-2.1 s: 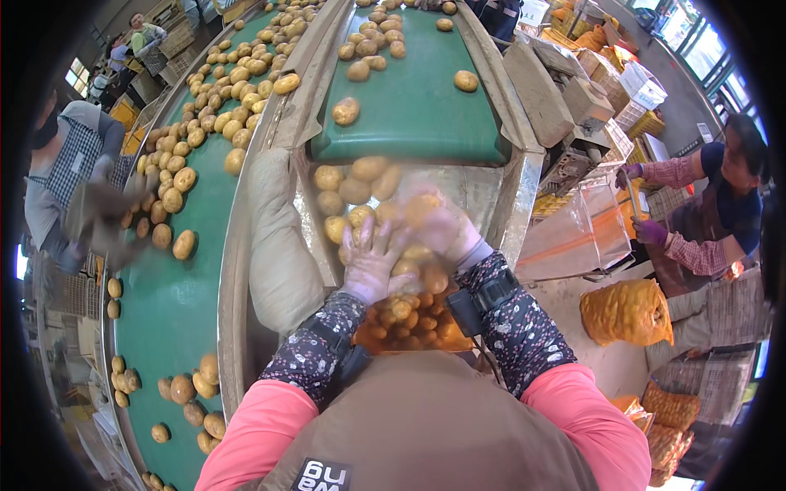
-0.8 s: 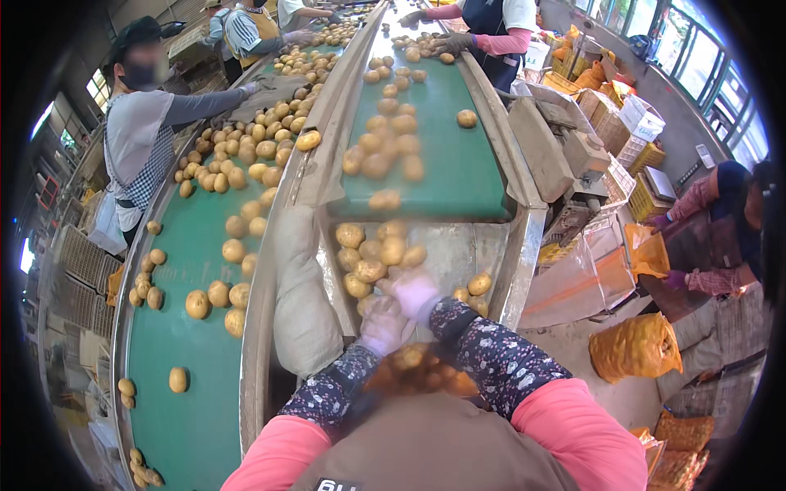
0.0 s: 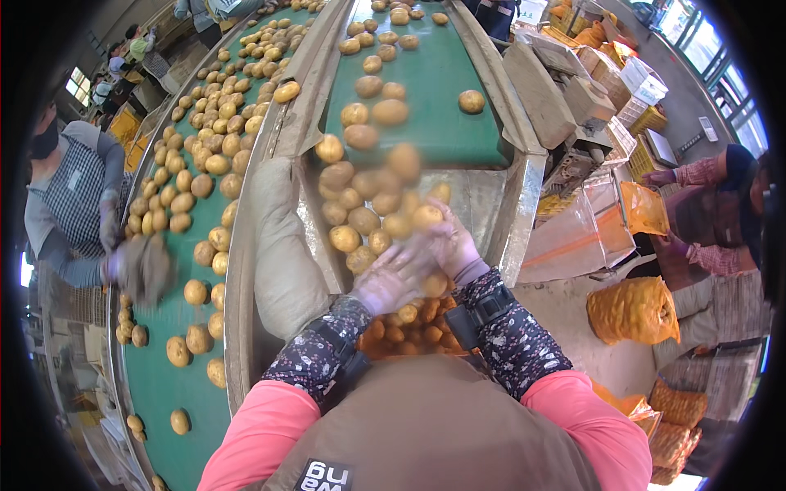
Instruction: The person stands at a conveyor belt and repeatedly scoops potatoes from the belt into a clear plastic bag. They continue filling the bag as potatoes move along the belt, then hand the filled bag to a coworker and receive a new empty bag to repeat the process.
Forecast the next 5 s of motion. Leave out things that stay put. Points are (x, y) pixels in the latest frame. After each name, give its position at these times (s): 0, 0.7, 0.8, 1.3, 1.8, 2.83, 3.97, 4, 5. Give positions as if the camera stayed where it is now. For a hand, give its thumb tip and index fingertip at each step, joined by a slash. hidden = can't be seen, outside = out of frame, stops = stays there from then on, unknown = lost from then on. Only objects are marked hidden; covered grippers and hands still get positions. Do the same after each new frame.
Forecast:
yellow potato: (427, 217) (356, 212) (233, 259) hidden hidden hidden hidden hidden hidden
yellow potato: hidden hidden hidden hidden hidden hidden (421, 244) (422, 242) (649, 191)
left hand: (416, 294)/(420, 274) (410, 296)/(413, 277) (411, 293)/(412, 272) (401, 262)/(389, 235) (406, 285)/(406, 260) (404, 290)/(403, 263) (406, 291)/(403, 259) (406, 293)/(404, 262) (422, 298)/(430, 272)
right hand: (431, 227)/(426, 201) (401, 219)/(378, 211) (359, 249)/(351, 217) (420, 242)/(430, 211) (420, 235)/(428, 203) (404, 252)/(406, 221) (416, 257)/(417, 223) (414, 258)/(417, 221) (623, 177)/(654, 163)

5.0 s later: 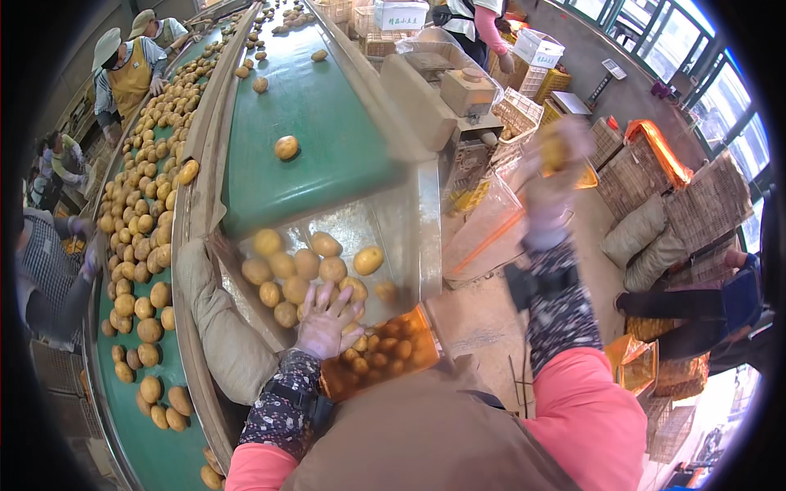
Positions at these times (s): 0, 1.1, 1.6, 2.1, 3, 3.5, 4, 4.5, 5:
yellow potato: hidden hidden hidden hidden (284, 286) (377, 174) hidden hidden hidden
left hand: (360, 329)/(360, 302) (341, 329)/(337, 309) (342, 343)/(337, 326) (344, 334)/(341, 329) (357, 345)/(354, 333) (365, 338)/(369, 310) (364, 342)/(368, 314) (360, 337)/(366, 310) (343, 316)/(336, 288)
right hand: (523, 147)/(552, 121) (320, 268)/(315, 235) (274, 310)/(265, 297) (270, 321)/(254, 296) (281, 298)/(270, 265) (376, 165)/(375, 150) (491, 159)/(518, 129) (435, 338)/(435, 339) (432, 343)/(431, 343)

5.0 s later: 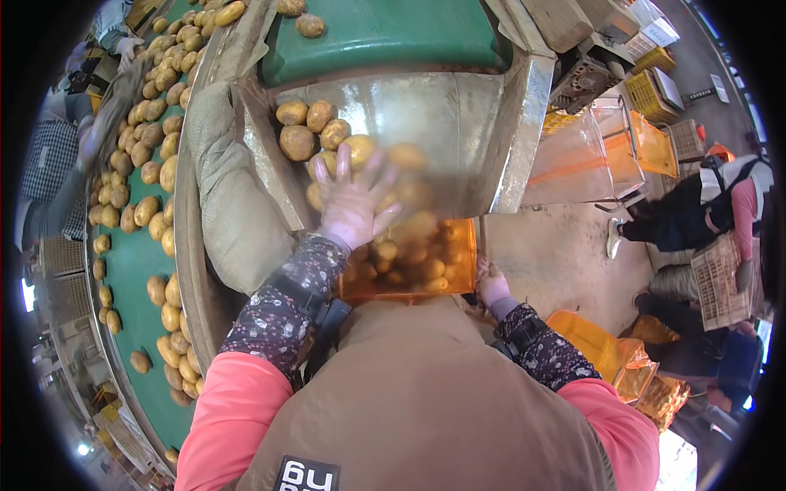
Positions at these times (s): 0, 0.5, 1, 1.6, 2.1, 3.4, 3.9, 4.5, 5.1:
yellow potato: hidden hidden hidden (295, 149) (338, 111) hidden hidden hidden hidden
left hand: (395, 206)/(395, 169) (406, 228)/(411, 196) (390, 219)/(385, 173) (394, 241)/(390, 214) (411, 248)/(414, 221) (407, 248)/(420, 207) (407, 253)/(414, 207) (401, 242)/(408, 205) (404, 248)/(404, 228)
right hand: (479, 265)/(478, 265) (443, 253)/(447, 214) (395, 185)/(389, 146) (286, 156)/(291, 136) (365, 78)/(312, 81) (432, 162)/(439, 155) (406, 154)/(412, 147) (404, 174)/(409, 159) (375, 133)/(378, 130)

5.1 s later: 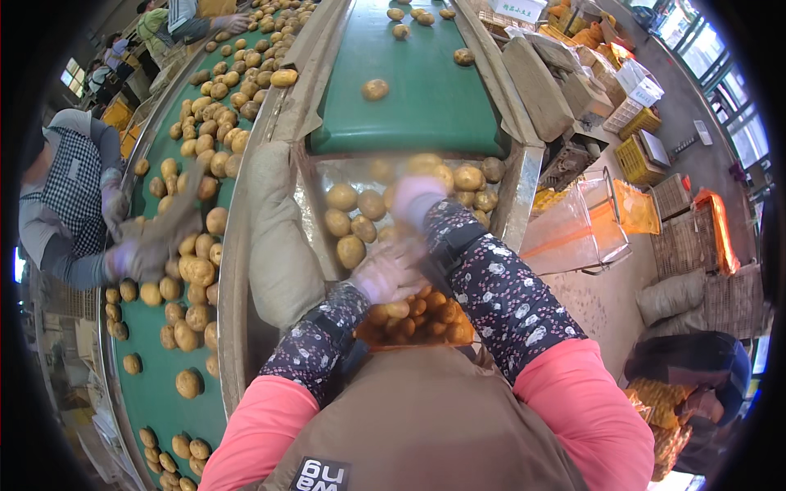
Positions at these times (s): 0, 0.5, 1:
yellow potato: hidden (421, 213) (366, 176)
right hand: (403, 211)/(404, 208) (429, 229)/(424, 215) (352, 184)/(349, 158)

